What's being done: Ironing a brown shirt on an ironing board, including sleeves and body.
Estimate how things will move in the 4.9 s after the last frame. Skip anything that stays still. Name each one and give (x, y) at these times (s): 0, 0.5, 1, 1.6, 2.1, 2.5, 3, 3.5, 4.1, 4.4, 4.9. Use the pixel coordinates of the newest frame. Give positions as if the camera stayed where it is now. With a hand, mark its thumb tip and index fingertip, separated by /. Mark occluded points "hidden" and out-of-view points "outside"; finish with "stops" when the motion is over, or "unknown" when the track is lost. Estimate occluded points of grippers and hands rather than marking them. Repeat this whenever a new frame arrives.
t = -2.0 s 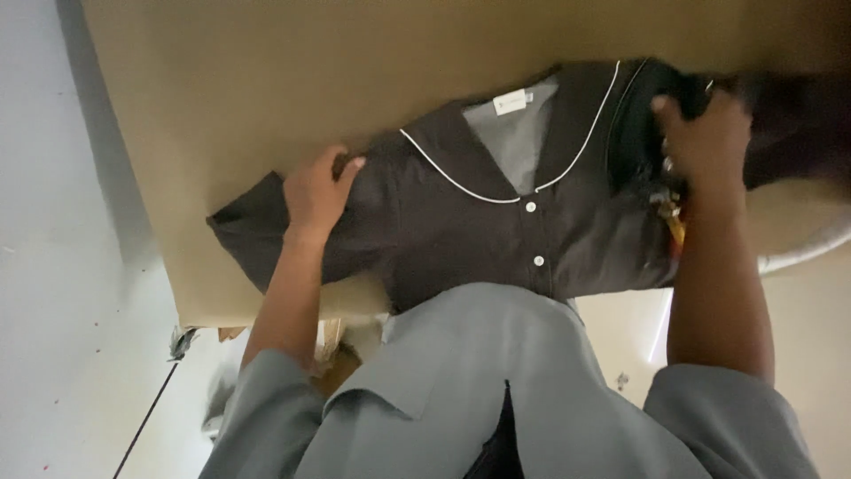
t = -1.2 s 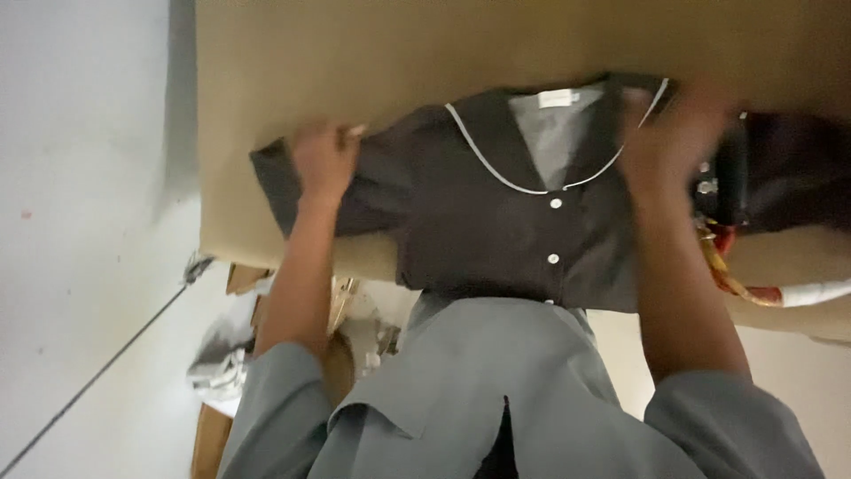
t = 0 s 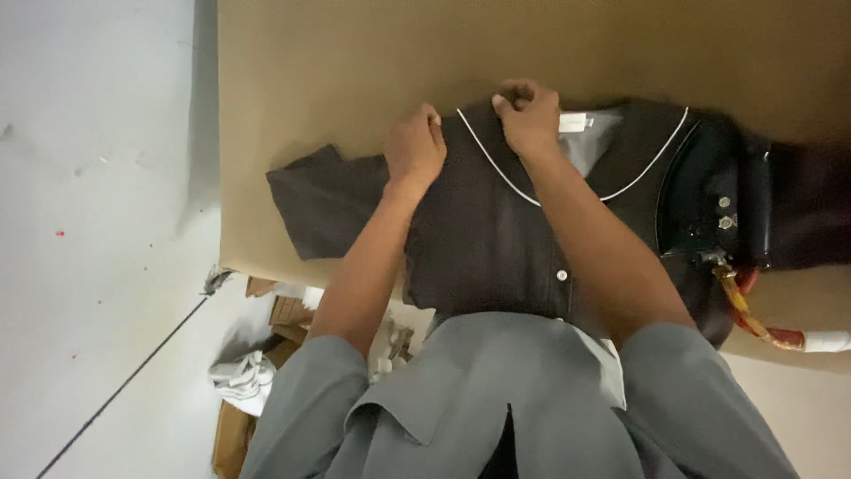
dark brown buttoned shirt: (535, 246) (554, 244) (564, 244) (551, 248) (536, 238) (541, 235) (557, 244) (557, 244) (557, 244) (531, 265) (557, 240)
black steam iron with hose: (711, 197) (711, 197) (746, 187) (550, 160) (460, 120) (439, 67) (521, 107) (537, 146) (556, 195) (486, 181) (443, 201)
left hand: (436, 120)/(436, 127) (434, 121)/(424, 118) (523, 94)/(501, 89) (425, 122)/(414, 131) (340, 191)/(328, 163) (308, 189)/(299, 166) (442, 144)/(453, 142) (462, 152)/(490, 123) (402, 157)/(384, 139) (378, 141)/(367, 151) (272, 205)/(269, 200)
right hand: (496, 98)/(502, 86) (577, 128)/(635, 109) (755, 157)/(804, 170) (509, 152)/(552, 130) (418, 131)/(445, 95) (402, 73)/(425, 38) (494, 97)/(542, 88) unknown

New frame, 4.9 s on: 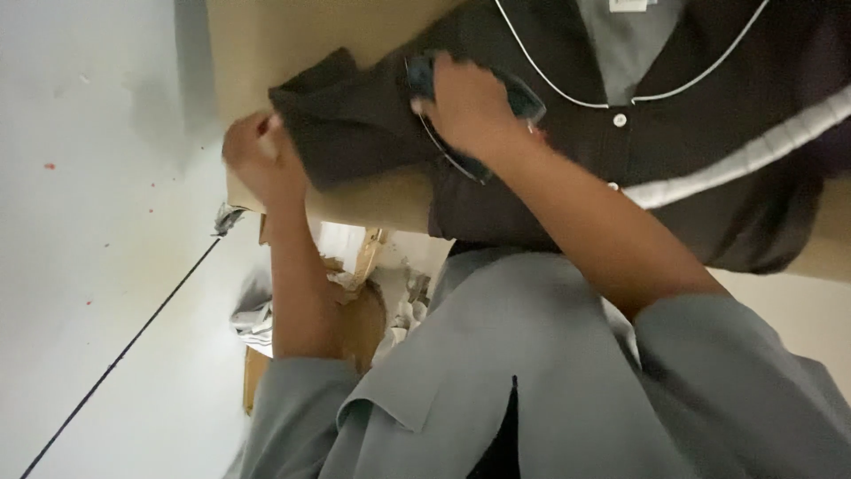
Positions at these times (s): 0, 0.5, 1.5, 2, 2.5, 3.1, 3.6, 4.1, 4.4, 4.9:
dark brown buttoned shirt: (605, 149) (610, 149) (604, 160) (616, 158) (584, 165) (609, 160) (620, 156) (632, 152) stops
black steam iron with hose: (468, 113) (431, 103) (669, 77) (739, 117) (667, 111) (697, 143) (578, 176) (441, 156) (448, 145) (718, 31)
left hand: (270, 125)/(267, 121) (263, 132)/(257, 139) (321, 97)/(304, 73) (415, 27)/(422, 15) outside (313, 162)/(308, 155) unknown
right hand: (414, 104)/(437, 80) (416, 133)/(441, 103) outside/(832, 5) outside (782, 44)/(830, 32) (764, 80)/(812, 73) (532, 213)/(553, 184) (398, 202)/(408, 188) (432, 180)/(464, 154) outside

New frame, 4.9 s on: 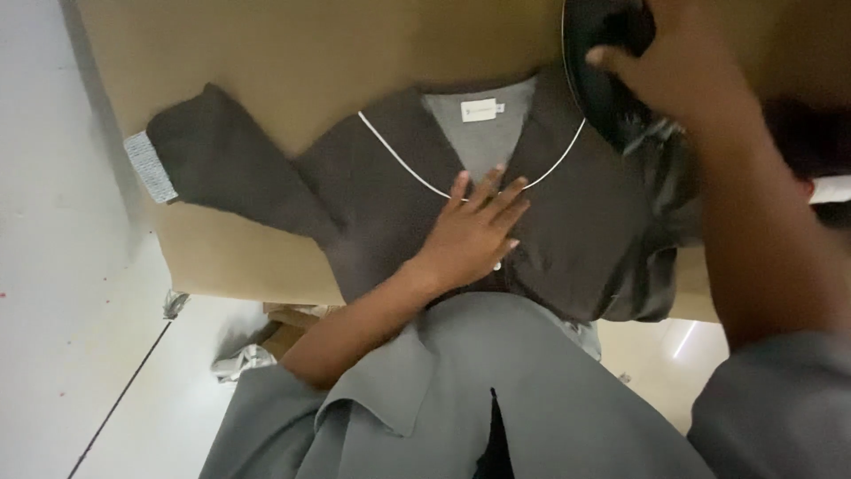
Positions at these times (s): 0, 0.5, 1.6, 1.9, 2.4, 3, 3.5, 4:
dark brown buttoned shirt: (525, 242) (525, 242) (496, 232) (496, 244) (472, 261) (446, 87) (447, 66) (474, 44)
black steam iron with hose: (622, 73) (596, 137) outside outside outside outside stops
left hand: (514, 243)/(526, 200) (506, 242)/(509, 220) (311, 201)/(265, 174) (321, 193)/(291, 177) (215, 122)/(205, 105) (281, 194)/(227, 170) (284, 212)/(283, 197) (285, 234)/(273, 208)
right hand: (597, 57)/outside (552, 151)/(593, 128) (792, 101)/(850, 74) (700, 198)/(778, 181) (762, 88)/(764, 67) (636, 121)/(683, 95) (652, 177)/(694, 142) (728, 221)/(760, 205)

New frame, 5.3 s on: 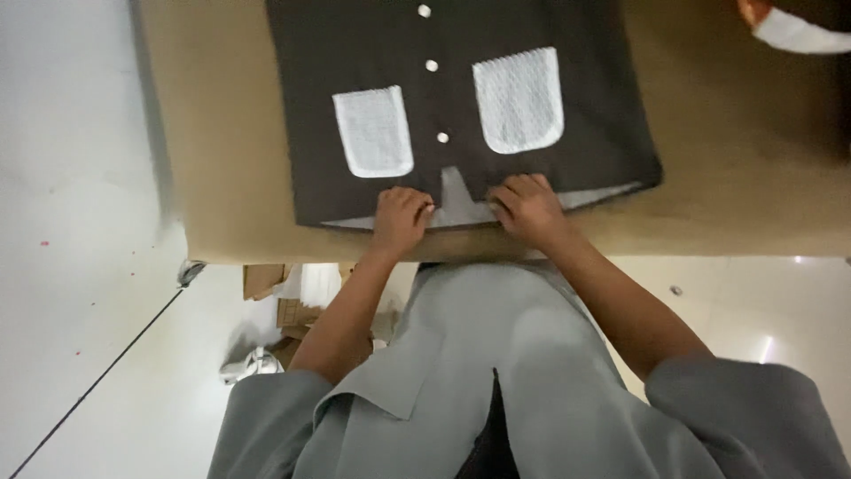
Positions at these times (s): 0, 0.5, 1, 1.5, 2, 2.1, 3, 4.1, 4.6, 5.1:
dark brown buttoned shirt: (439, 73) (427, 89) (444, 92) (453, 90) (448, 97) (447, 97) (438, 101) (428, 98) stops
left hand: (431, 209)/(429, 203) (429, 216)/(443, 183) (297, 204)/(291, 206) (312, 215)/(299, 215) (293, 215)/(297, 229) (295, 216)/(298, 224) (452, 207)/(472, 191) (455, 206)/(462, 208) (464, 211)/(468, 209) (463, 212)/(471, 210)
right hand: (496, 210)/(495, 200) (487, 202)/(492, 205) (666, 160)/(677, 173) (671, 182)/(687, 184) (671, 183)/(673, 187) (664, 183)/(667, 187) (664, 190)/(657, 175) (656, 181)/(664, 178) (741, 21)/(752, 24) outside

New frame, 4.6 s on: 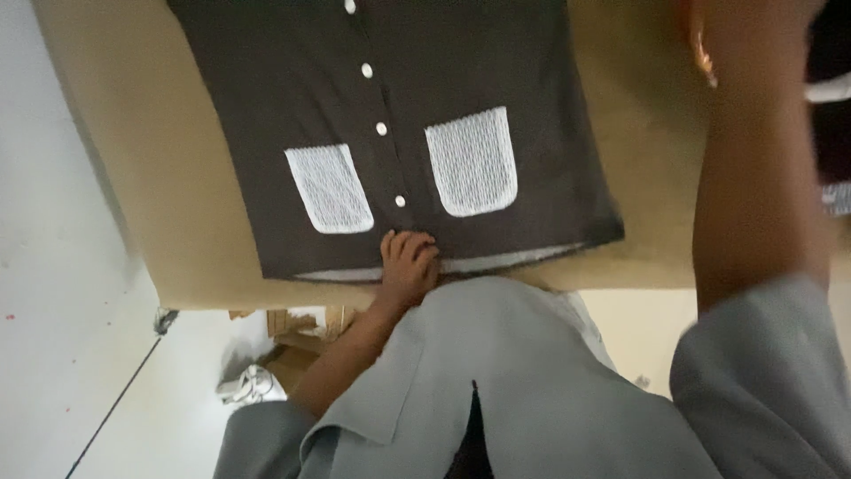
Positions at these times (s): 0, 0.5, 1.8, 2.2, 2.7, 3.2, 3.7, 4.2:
black steam iron with hose: hidden outside hidden outside (503, 69) (608, 140) (633, 174) (605, 194)
right hand: (702, 73)/(712, 76) outside unknown

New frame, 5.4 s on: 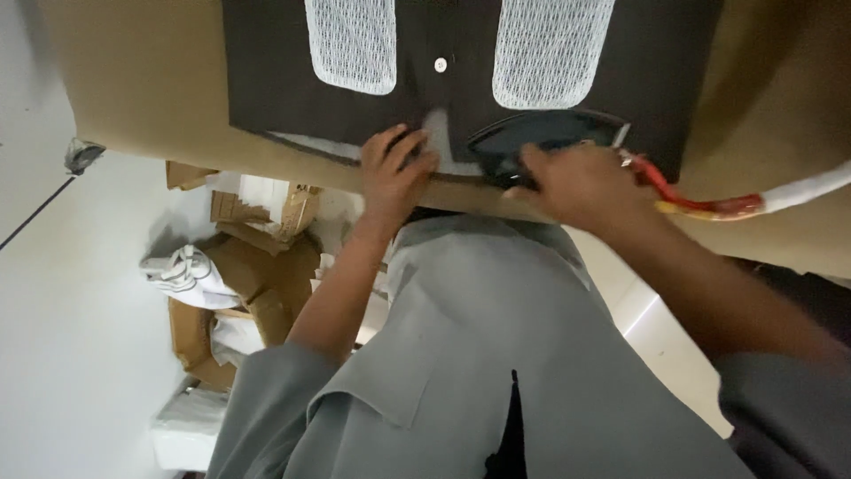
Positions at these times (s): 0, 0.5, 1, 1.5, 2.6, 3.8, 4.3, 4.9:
black steam iron with hose: (545, 149) (526, 153) (706, 141) (564, 22) (500, 123) (531, 139) (446, 136) (286, 123)
left hand: (436, 158)/(434, 156) (321, 142)/(323, 148) (498, 158)/(500, 107) (462, 205)/(460, 164) (238, 102)/(236, 94) (239, 116)/(234, 103) (236, 115)/(220, 110) (209, 119)/(195, 113)
right hand: (512, 194)/(538, 173) (484, 196)/(495, 163) (676, 140)/(724, 129) outside (481, 108)/(518, 98) (513, 165)/(547, 122) (407, 161)/(442, 135) (249, 155)/(282, 135)

